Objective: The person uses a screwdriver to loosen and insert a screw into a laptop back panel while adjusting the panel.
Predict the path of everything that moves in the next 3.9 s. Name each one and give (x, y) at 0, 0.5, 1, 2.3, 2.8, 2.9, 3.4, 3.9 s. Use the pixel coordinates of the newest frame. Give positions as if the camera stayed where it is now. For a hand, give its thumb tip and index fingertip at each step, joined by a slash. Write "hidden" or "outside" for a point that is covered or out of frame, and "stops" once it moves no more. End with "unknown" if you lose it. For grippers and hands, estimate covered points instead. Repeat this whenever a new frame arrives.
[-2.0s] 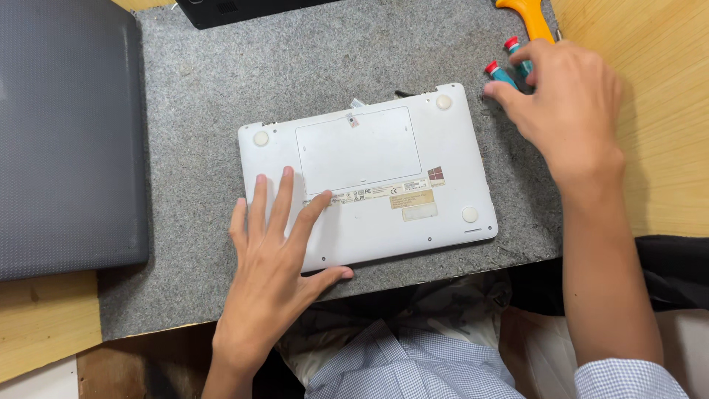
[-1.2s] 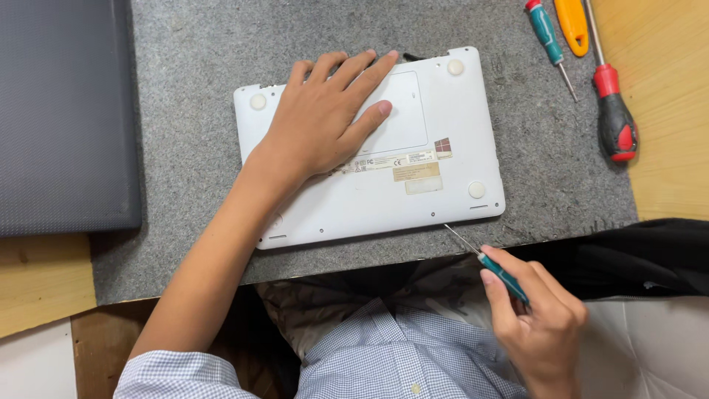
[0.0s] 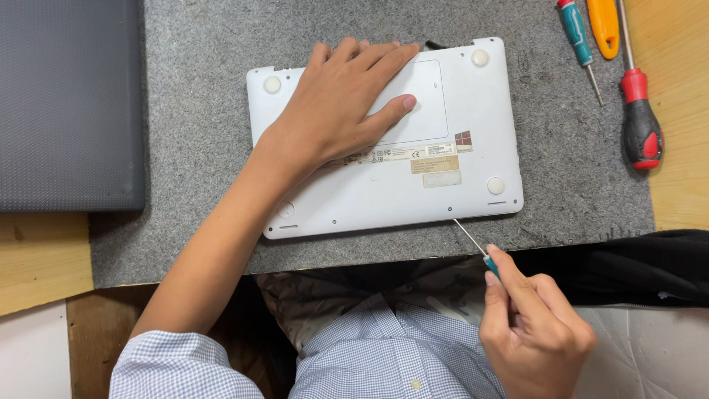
white laptop back panel: (384, 141) (381, 141) (388, 130) (385, 133) (387, 130) (387, 123) (387, 110) (388, 123)
teal precision screwdriver with red cap: (492, 265) (475, 268) (477, 255) (479, 257) (479, 257) (477, 255) (584, 169) (513, 116)
teal precision screwdriver with red cap: (579, 44) (579, 44) (579, 44) (579, 44) (579, 44) (579, 44) (579, 44) (571, 20)
left hand: (411, 105)/(417, 58) (410, 110)/(411, 61) (432, 233)/(470, 132) (413, 210)/(435, 178) (279, 188)/(294, 177) (261, 180)/(283, 166) (273, 191)/(253, 132) (268, 165)/(241, 94)
right hand: (504, 274)/(497, 253) (471, 272)/(473, 249) (482, 271)/(475, 241) (483, 271)/(479, 242) (482, 270)/(480, 243) (481, 270)/(477, 243) (588, 194)/(592, 152) (551, 35)/(576, 28)

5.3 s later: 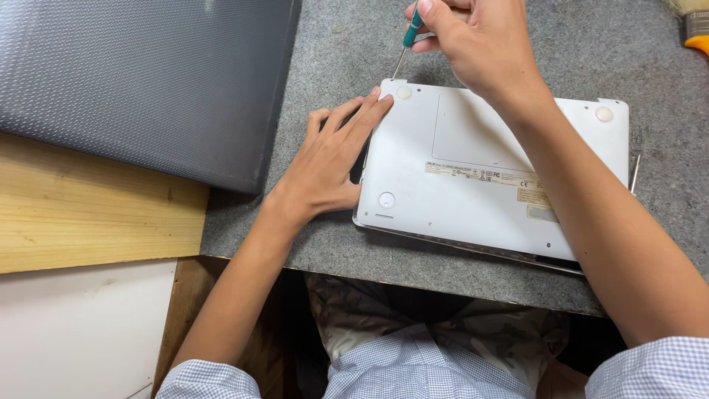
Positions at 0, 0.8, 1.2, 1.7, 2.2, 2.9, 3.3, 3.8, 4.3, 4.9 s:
white laptop back panel: (490, 172) (491, 170) (491, 169) (488, 170) (503, 160) (500, 159) (495, 175) (493, 181) (495, 182) (505, 180)
white laptop body: (471, 247) (471, 247) (471, 247) (471, 247) (471, 247) (467, 228) (469, 250) (471, 257) stops
teal precision screwdriver with red cap: (412, 31) (404, 11) (415, 10) (392, 13) (423, 27) (469, 47) (455, 54) (461, 62) (467, 13) outside
left hand: (383, 188)/(388, 107) (382, 188)/(386, 106) (377, 187)/(387, 106) (383, 181)/(387, 105) (394, 167)/(402, 126) (403, 134)/(404, 59) (399, 143)/(407, 67) (391, 151)/(392, 107) (373, 136)/(395, 123) (410, 117)/(403, 109)
right hand: (426, 11)/(419, 10) (403, 31)/(390, 14) (380, 24)/(423, 17) (369, 24)/(408, 25) unknown

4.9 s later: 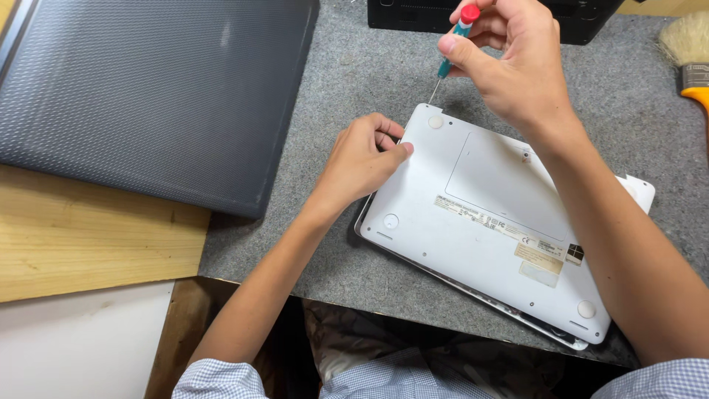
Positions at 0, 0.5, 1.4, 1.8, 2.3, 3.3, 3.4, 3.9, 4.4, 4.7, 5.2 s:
teal precision screwdriver with red cap: (449, 58) (446, 60) (459, 49) (454, 50) (447, 48) (444, 52) (447, 46) (458, 40) (450, 55) (468, 49) (476, 108)
left hand: (409, 153)/(403, 143) (407, 153)/(403, 143) (454, 84)/(449, 77) (452, 72)/(454, 77) (447, 72)/(439, 86) (453, 85)/(437, 81) (442, 81)/(445, 79) (449, 78)/(436, 88) (443, 85)/(438, 105) (417, 100)/(432, 95) (405, 127)/(422, 113)
right hand: (445, 45)/(459, 31) (440, 51)/(457, 36) (432, 54)/(462, 51) (442, 50)/(450, 35) (442, 65)/(427, 36) (430, 62)/(462, 29) (431, 66)/(440, 23) (436, 60)/(439, 40) (433, 74)/(423, 52) (446, 39)/(467, 51) (462, 145)/(472, 141)

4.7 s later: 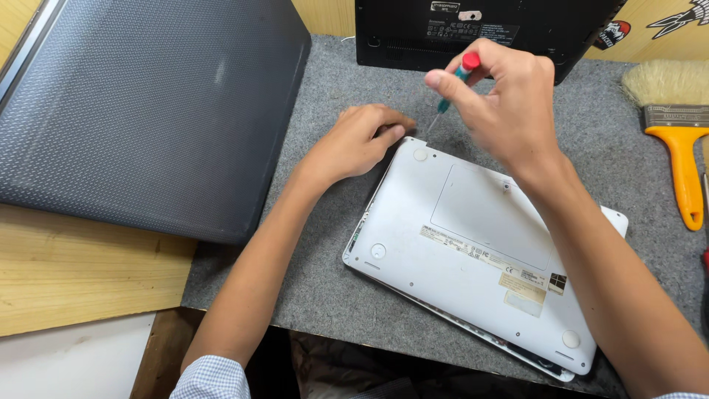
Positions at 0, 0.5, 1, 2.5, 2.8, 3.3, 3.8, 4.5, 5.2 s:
white laptop back panel: (484, 250) (485, 252) (484, 252) (514, 255) (505, 254) (446, 253) (434, 230) (499, 180) (496, 174)
white laptop body: (456, 324) (456, 324) (456, 324) (456, 324) (458, 323) hidden hidden (502, 289) (485, 281)
teal precision screwdriver with red cap: (451, 93) (460, 145) (486, 134) outside outside (578, 349) (571, 260) (535, 178) (428, 225)
left hand: (405, 135)/(419, 131) (394, 160)/(410, 147) (382, 183)/(414, 146) (392, 197)/(420, 143) (400, 183)/(426, 149) (327, 229)/(350, 181) (319, 266)/(323, 203) (454, 283)/(422, 223) (411, 192)/(430, 172)
right hand: (430, 84)/(450, 95) (447, 179)/(457, 175) (454, 167)/(461, 149) (600, 356)/(654, 333) (573, 360)/(629, 337) (520, 331)/(570, 303) (527, 281)/(547, 222) (540, 183)/(536, 133) (417, 237)/(416, 209)

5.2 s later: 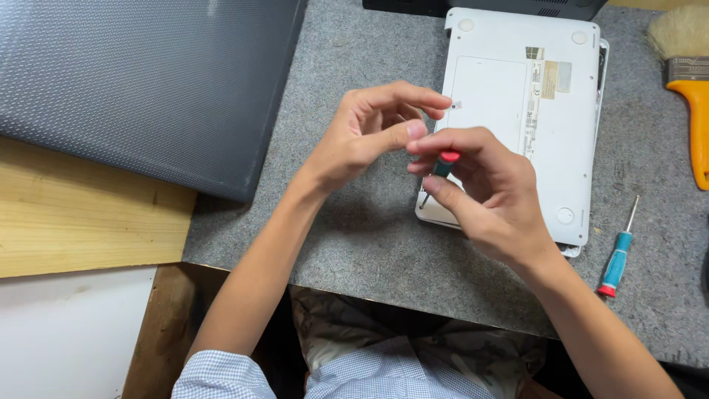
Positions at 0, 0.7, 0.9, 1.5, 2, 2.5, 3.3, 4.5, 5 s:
teal precision screwdriver with red cap: (440, 173) (444, 170) (447, 166) (442, 164) (427, 158) (433, 162) (441, 164) stops
left hand: (424, 136)/(445, 115) (445, 176)/(469, 127) (448, 172)/(468, 130) (443, 168)/(464, 122) (447, 172)/(423, 153) (454, 181)/(441, 163) (446, 170)/(472, 146) (454, 185)/(455, 148) (448, 171)/(470, 151)
right hand: (427, 186)/(429, 156) (425, 175)/(449, 143) (425, 173)/(456, 142) (425, 174)/(453, 137) (421, 197)/(454, 157) (437, 189)/(440, 161) (440, 189)/(434, 180) (434, 189)/(434, 174) (436, 190)/(425, 170)

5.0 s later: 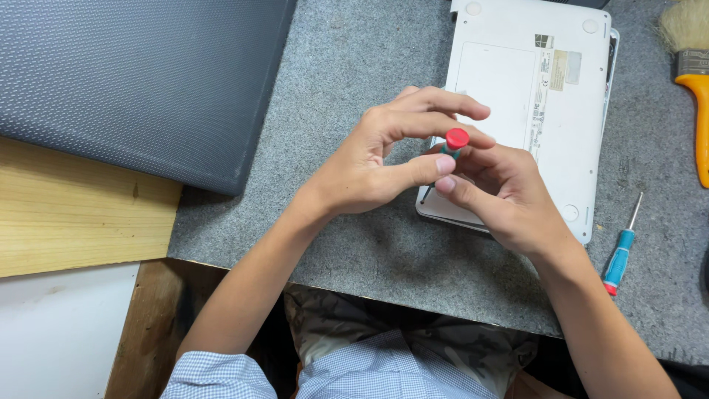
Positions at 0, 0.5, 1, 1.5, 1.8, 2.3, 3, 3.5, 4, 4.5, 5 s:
left hand: (458, 168)/(482, 147) (454, 166)/(465, 151) (468, 189)/(458, 148) (467, 184)/(485, 129) (474, 190)/(458, 142) (461, 173)/(488, 142) (465, 174)/(477, 153) (468, 203)/(455, 159) (464, 184)/(465, 146) (457, 171)/(484, 137) (452, 172)/(467, 156)
right hand: (440, 187)/(428, 165) (434, 196)/(426, 175) (430, 197)/(422, 176) (431, 196)/(421, 185) (424, 201)/(421, 187) (430, 197)/(422, 187) (432, 195)/(425, 186) (425, 203)/(435, 181) (433, 196)/(427, 186) (435, 196)/(427, 182) (430, 197)/(425, 190)

